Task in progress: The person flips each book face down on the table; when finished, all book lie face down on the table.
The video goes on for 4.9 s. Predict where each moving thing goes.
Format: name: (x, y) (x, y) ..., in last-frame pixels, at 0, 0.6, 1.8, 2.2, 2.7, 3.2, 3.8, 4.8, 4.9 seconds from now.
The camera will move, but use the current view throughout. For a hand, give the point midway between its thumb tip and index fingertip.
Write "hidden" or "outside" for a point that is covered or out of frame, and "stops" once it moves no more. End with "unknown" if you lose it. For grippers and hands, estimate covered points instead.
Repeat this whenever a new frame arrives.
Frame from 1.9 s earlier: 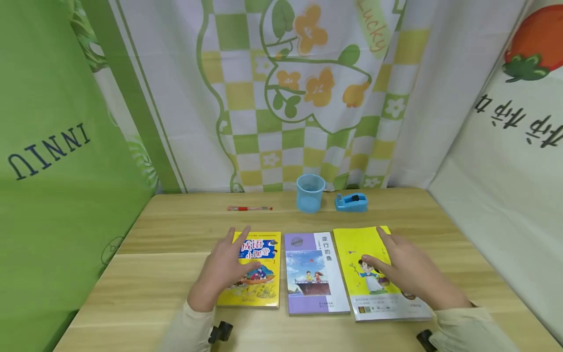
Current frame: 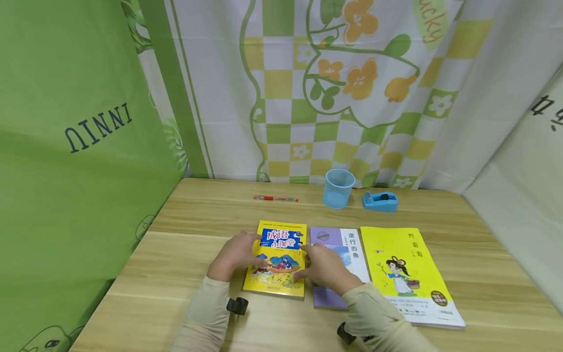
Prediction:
small yellow book with blue title panel: (277, 258) (278, 257) (275, 252) (270, 248) (274, 246) (277, 246) (279, 245) (289, 244) (289, 244)
left hand: (269, 250) (270, 255) (263, 241) (261, 228) (266, 227) (273, 226) (283, 227) (293, 228) (293, 228)
right hand: (300, 262) (300, 270) (297, 264) (290, 262) (287, 261) (286, 258) (285, 246) (294, 219) (294, 219)

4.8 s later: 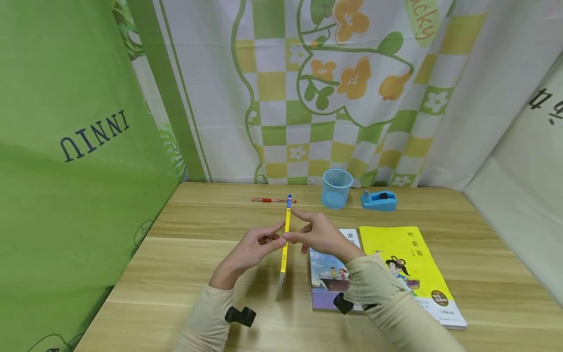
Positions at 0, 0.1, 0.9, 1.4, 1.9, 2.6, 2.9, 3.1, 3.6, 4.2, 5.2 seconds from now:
small yellow book with blue title panel: (285, 246) (285, 246) (294, 251) (301, 252) (299, 254) (301, 259) (289, 258) (279, 257) (268, 257) stops
left hand: (290, 230) (290, 230) (293, 248) (292, 257) (288, 259) (287, 262) (276, 261) (267, 259) (256, 256) (257, 254) (317, 246)
right hand: (291, 221) (291, 221) (306, 224) (319, 230) (321, 234) (328, 247) (317, 248) (307, 249) (299, 260) (305, 249) (378, 246)

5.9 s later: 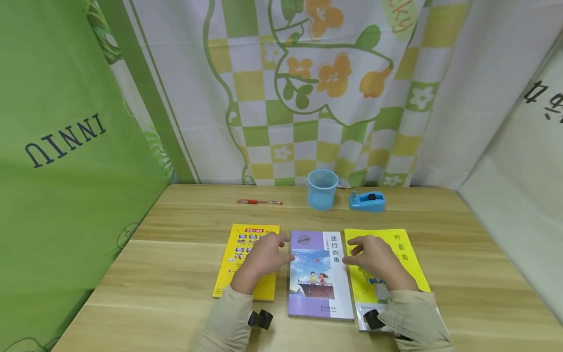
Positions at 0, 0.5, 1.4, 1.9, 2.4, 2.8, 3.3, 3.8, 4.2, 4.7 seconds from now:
purple book: (318, 273) (318, 273) (317, 272) (309, 265) (303, 264) (305, 264) (307, 264) (311, 264) (319, 265) (328, 268)
left hand: (296, 248) (299, 255) (304, 259) (296, 240) (296, 233) (306, 234) (310, 233) (311, 236) (320, 242) (322, 256)
right hand: (348, 252) (342, 258) (341, 268) (331, 261) (320, 259) (315, 261) (316, 257) (318, 235) (326, 238) (344, 243)

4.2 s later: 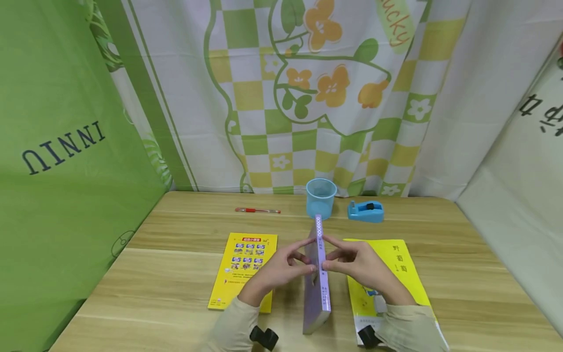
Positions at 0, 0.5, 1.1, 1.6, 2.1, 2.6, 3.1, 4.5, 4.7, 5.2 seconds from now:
purple book: (317, 275) (326, 278) (314, 278) (305, 274) stops
left hand: (319, 251) (320, 265) (305, 262) (297, 260) (294, 268) (295, 269) (298, 266) (360, 262) (359, 260) (359, 267)
right hand: (325, 247) (342, 253) (341, 264) (334, 264) (335, 266) (336, 268) (338, 266) (402, 250) (403, 249) (407, 258)

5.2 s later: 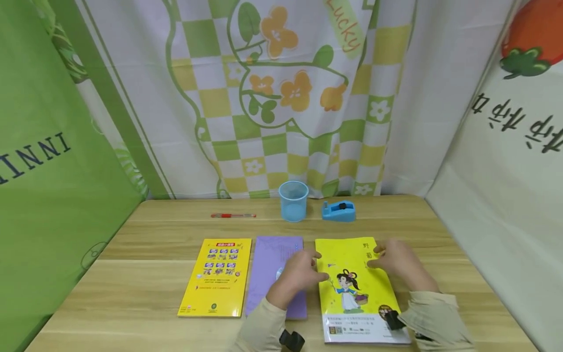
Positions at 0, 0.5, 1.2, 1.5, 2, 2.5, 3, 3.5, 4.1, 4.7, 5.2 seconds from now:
large yellow book with white bottom band: (358, 286) (358, 286) (358, 287) (358, 287) (356, 282) (347, 279) (339, 277) (335, 274) (333, 275) (333, 275) (339, 276)
left hand: (327, 266) (332, 269) (329, 265) (328, 261) (327, 253) (321, 245) (326, 238) (329, 236) (330, 235) (330, 235) (337, 246)
right hand: (374, 255) (374, 255) (369, 257) (366, 258) (357, 259) (344, 254) (337, 248) (335, 241) (335, 240) (336, 241) (347, 241)

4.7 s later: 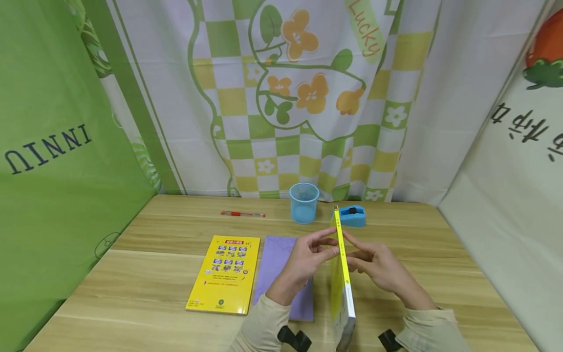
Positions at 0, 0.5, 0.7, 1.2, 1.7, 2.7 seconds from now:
large yellow book with white bottom band: (343, 279) (349, 280) (355, 281) (364, 282) (367, 282) (358, 282)
left hand: (342, 238) (347, 249) (351, 258) (346, 273) (346, 271) (330, 275)
right hand: (347, 245) (359, 245) (367, 248) (381, 251) (390, 256) (387, 270)

